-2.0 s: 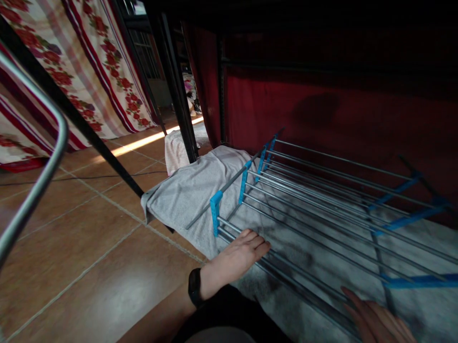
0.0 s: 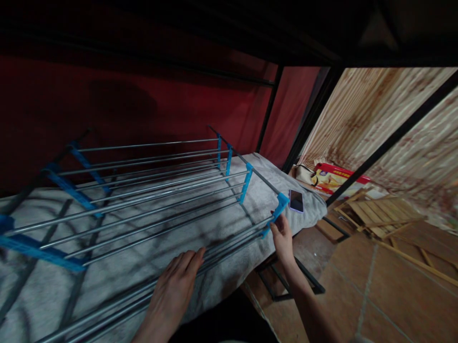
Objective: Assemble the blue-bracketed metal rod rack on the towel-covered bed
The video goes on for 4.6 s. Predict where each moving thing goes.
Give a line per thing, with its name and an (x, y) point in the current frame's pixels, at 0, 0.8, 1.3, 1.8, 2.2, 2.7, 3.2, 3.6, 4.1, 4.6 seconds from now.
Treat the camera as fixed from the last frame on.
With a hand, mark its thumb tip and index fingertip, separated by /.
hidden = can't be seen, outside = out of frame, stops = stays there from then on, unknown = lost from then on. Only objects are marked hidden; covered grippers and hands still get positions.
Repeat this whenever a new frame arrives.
metal rod rack with blue brackets: (172, 204) (173, 203) (173, 202) (173, 202) (167, 205) (163, 216) (163, 208) (170, 207) (172, 203) (173, 202)
left hand: (195, 265)/(206, 252) (195, 266)/(205, 253) (194, 266)/(205, 253) (183, 270)/(202, 254) (185, 271)/(201, 254) (181, 273)/(187, 267) stops
right hand: (272, 223)/(276, 210) (272, 221)/(273, 212) (273, 221)/(273, 213) (272, 222)/(272, 215) (271, 224)/(273, 215) (271, 225)/(274, 223) stops

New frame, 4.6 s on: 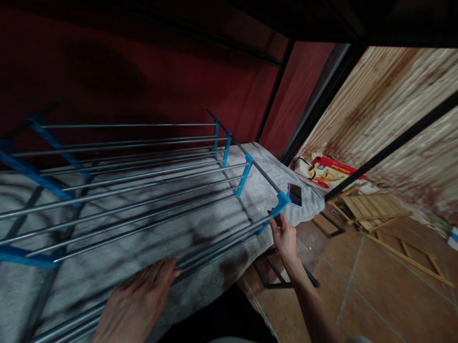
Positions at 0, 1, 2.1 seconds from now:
left hand: (171, 276)/(177, 270) (172, 306)/(191, 282) (195, 270)/(203, 260)
right hand: (271, 219)/(271, 218) (269, 221)/(268, 215) (258, 235)/(258, 230)

